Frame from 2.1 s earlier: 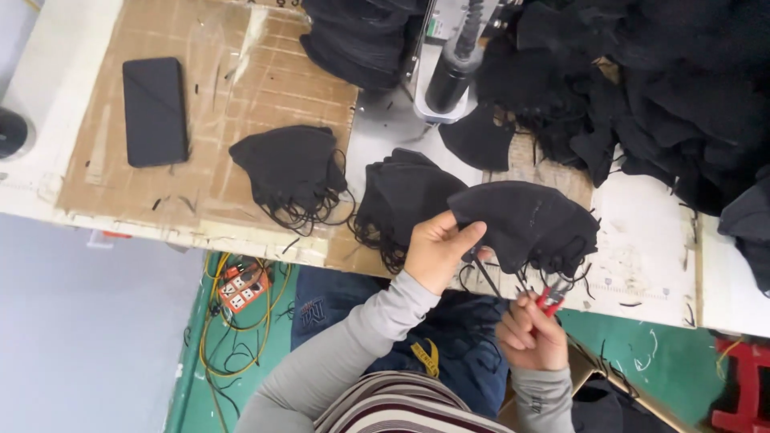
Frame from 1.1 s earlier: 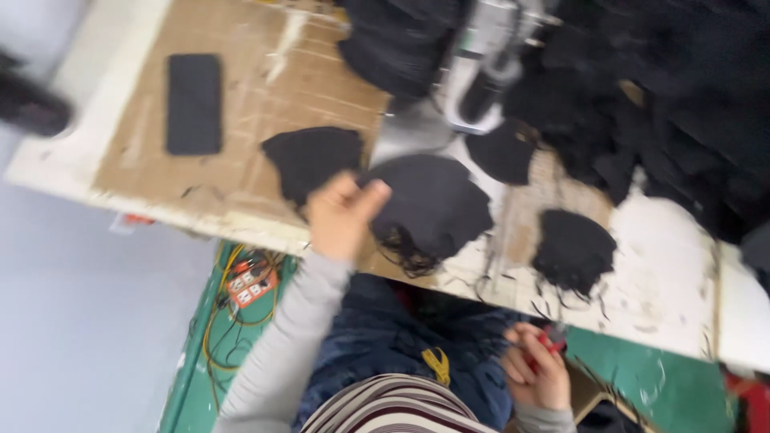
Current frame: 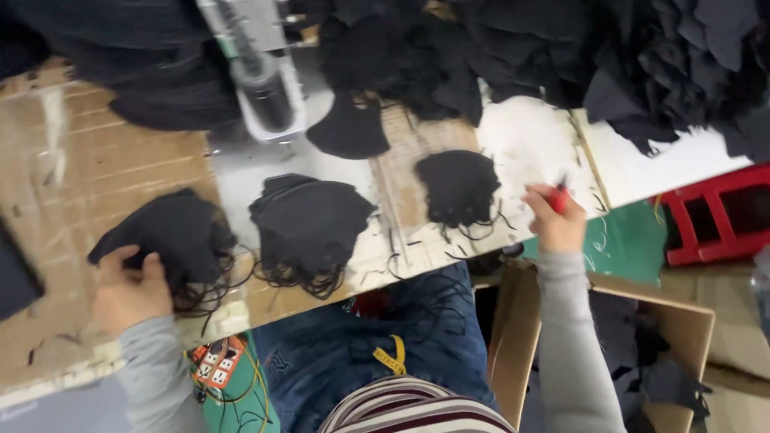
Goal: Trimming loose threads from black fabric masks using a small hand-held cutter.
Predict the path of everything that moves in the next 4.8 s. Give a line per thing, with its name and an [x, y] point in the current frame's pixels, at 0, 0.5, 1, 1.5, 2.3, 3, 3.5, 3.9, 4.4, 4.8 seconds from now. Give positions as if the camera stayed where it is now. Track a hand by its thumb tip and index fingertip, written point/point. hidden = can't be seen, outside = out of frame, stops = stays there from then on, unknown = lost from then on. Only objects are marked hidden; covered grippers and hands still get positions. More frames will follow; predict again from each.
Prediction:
red-handled thread snips: [559, 196] [529, 181] [569, 200] [524, 228] [508, 289] [544, 197] [566, 222] [557, 252] [552, 266] [560, 275]
black fabric mask: [162, 235] [183, 226] [183, 226] [183, 226] [183, 226] hidden hidden hidden hidden hidden
black fabric mask: [457, 185] [476, 200] [488, 206] [462, 226] [369, 233] [179, 223] stops
black fabric mask: hidden hidden hidden hidden [469, 200] [479, 204] [477, 229] [464, 226] [506, 254] [507, 270]
left hand: [153, 259]/[134, 255] [141, 258]/[117, 243] [443, 222]/[436, 187] [446, 223]/[448, 206] [340, 231]/[331, 252] [198, 212]/[163, 202] [452, 228]/[455, 220] [447, 243]/[447, 228] [481, 282]/[469, 264] [486, 293]/[475, 282]
right hand: [530, 195]/[530, 189] [508, 188]/[516, 183] [530, 207]/[534, 204] [505, 227]/[503, 227] [485, 294]/[478, 282] [512, 203]/[520, 198] [535, 222]/[532, 218] [517, 247]/[511, 228] [529, 257]/[527, 247] [530, 262]/[530, 263]

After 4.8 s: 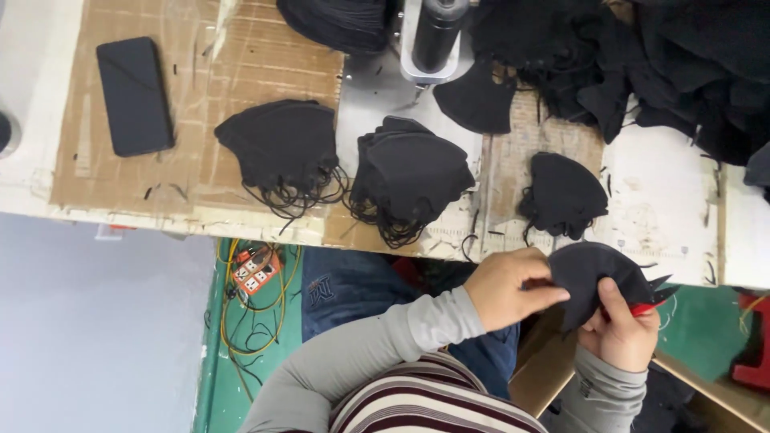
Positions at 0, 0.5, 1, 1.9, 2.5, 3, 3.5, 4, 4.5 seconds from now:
red-handled thread snips: [646, 303] [571, 308] [554, 300] [578, 308] [559, 331] [581, 231] [609, 312] [624, 324] [564, 219]
black fabric mask: [593, 279] [557, 239] [558, 237] [540, 234] [492, 234] [434, 184] stops
black fabric mask: [564, 192] [564, 192] [564, 192] [564, 192] [564, 192] [561, 210] [578, 250] hidden hidden
black fabric mask: hidden hidden hidden hidden hidden hidden hidden [562, 227] [557, 203]
left hand: [563, 296]/[552, 283] [538, 259]/[521, 264] [540, 258]/[527, 262] [516, 239]/[525, 222] [464, 231]/[465, 227] [416, 192]/[402, 165] [548, 208]/[555, 184] [544, 208]/[552, 191] [545, 185]/[547, 171]
right hand: [614, 282]/[614, 283] [563, 313]/[573, 286] [540, 305]/[560, 279] [566, 315]/[584, 287] [554, 327]/[565, 304] [567, 231]/[582, 224] [587, 303]/[594, 301] [598, 310]/[608, 305] [539, 221]/[580, 202]

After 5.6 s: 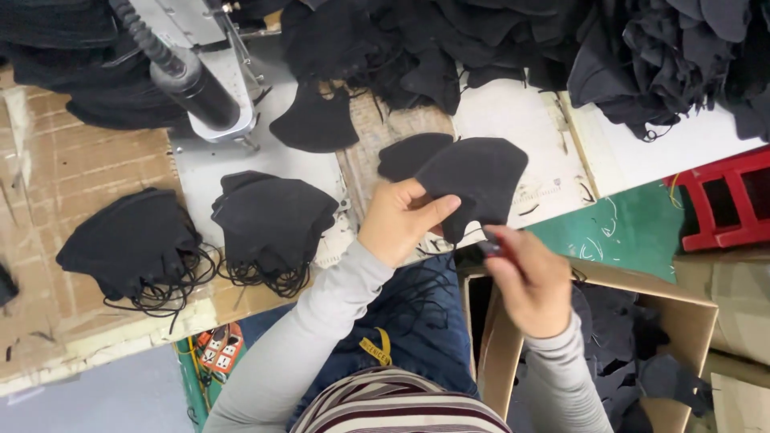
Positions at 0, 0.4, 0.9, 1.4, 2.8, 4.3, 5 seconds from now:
red-handled thread snips: [497, 249] [470, 252] [504, 261] [486, 259] [530, 161] [473, 249] [468, 173]
black fabric mask: [473, 180] [467, 192] [438, 199] [434, 202] [221, 244] stops
black fabric mask: [411, 155] [411, 155] [411, 155] [411, 155] [444, 169] [322, 224] [90, 264]
left hand: [452, 201]/[458, 192] [449, 212]/[455, 208] [418, 199]/[425, 172] [413, 203]/[419, 175] [417, 206]/[408, 169] [300, 208]/[303, 202] [133, 242]/[105, 241]
right hand: [508, 250]/[504, 223] [467, 264]/[475, 232] [497, 269]/[503, 238] [476, 270]/[485, 238] [505, 159]/[500, 156] [457, 253]/[446, 248] [454, 172]/[458, 168]

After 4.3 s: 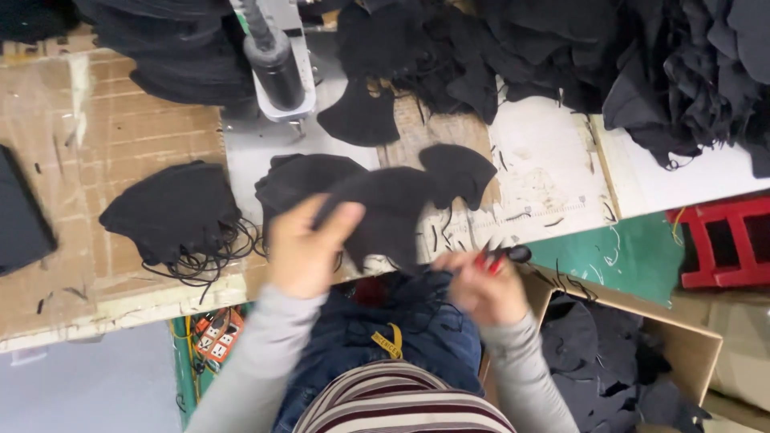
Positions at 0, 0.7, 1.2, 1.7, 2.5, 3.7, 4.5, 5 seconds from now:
red-handled thread snips: [492, 261] [488, 192] [529, 224] [505, 247] [398, 154] [414, 117] [499, 255] [473, 184]
black fabric mask: [379, 213] [171, 224] [171, 224] [171, 224] hidden hidden hidden hidden
black fabric mask: [458, 173] [468, 179] [482, 220] [427, 181] [186, 223] [180, 210] stops
black fabric mask: [359, 117] [359, 117] [359, 117] [359, 117] [359, 129] [339, 195] [320, 196] [320, 196]
bunch of black fabric masks: hidden hidden hidden hidden [411, 66] [430, 53] [453, 92] [453, 92]
left hand: [342, 203]/[342, 198] [180, 217]/[157, 213] [442, 214]/[439, 212] [384, 174]/[390, 170] [166, 234]/[126, 221] [321, 212]/[327, 182] [327, 215]/[327, 188] [315, 221]/[315, 198]
right hand: [476, 264]/[466, 258] [474, 189]/[478, 187] [537, 207]/[507, 204] [486, 261]/[482, 252] [408, 156]/[402, 143] [421, 120]/[421, 73] [495, 249]/[492, 222] [464, 183]/[471, 169]

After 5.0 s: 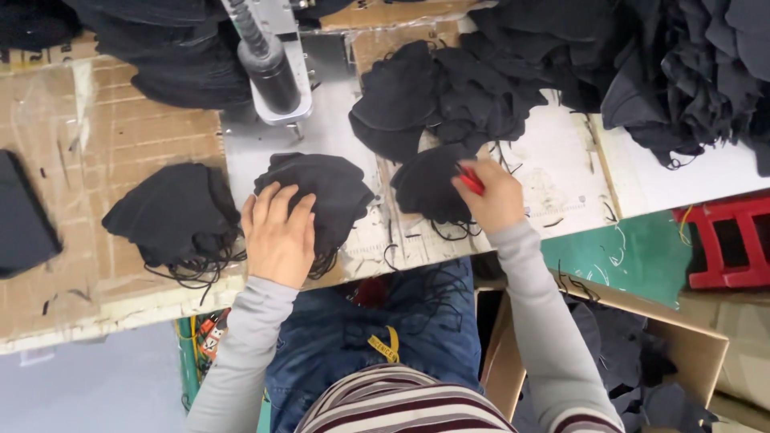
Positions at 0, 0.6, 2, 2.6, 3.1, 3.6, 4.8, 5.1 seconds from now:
red-handled thread snips: [469, 180] [480, 147] [528, 142] [508, 204] [496, 238] [515, 147] [551, 207] [518, 168]
black fabric mask: [433, 183] [440, 176] [462, 136] [442, 131] [335, 185] [177, 206] stops
black fabric mask: hidden hidden hidden hidden [489, 162] [481, 165] [367, 189] [335, 195]
left hand: [310, 220]/[309, 198] [363, 225]/[366, 209] [427, 139]/[432, 136] [403, 125]/[410, 122] [296, 180]/[283, 199] [166, 211]/[88, 197] [336, 191]/[332, 157] [304, 196]/[278, 151]
right hand: [460, 180]/[467, 165] [473, 149]/[481, 139] [503, 143]/[507, 146] [492, 210]/[492, 201] [477, 240]/[470, 232] [497, 158]/[512, 146] [520, 206]/[517, 198] [497, 178]/[516, 166]

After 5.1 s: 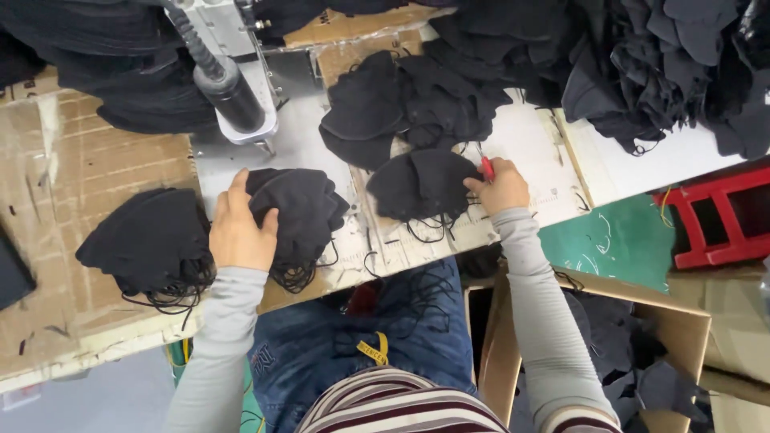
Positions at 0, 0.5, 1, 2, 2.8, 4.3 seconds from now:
red-handled thread snips: [487, 168] [487, 160] [493, 156] [453, 231] [533, 231] [506, 232]
black fabric mask: [295, 210] [276, 218] stops
black fabric mask with white lining: [440, 182] [439, 176] [439, 164] [452, 161] [437, 195] [434, 255]
left hand: [273, 213]/[243, 170] [293, 198]/[282, 175] [445, 170]/[439, 158] [421, 177]/[427, 185] [405, 188]/[412, 172] [397, 220]/[403, 219]
right hand: [468, 180]/[485, 167] [472, 178]/[484, 169] [460, 162]/[472, 152] [449, 239]/[453, 212] [498, 236]/[491, 226] [473, 233]/[481, 237]

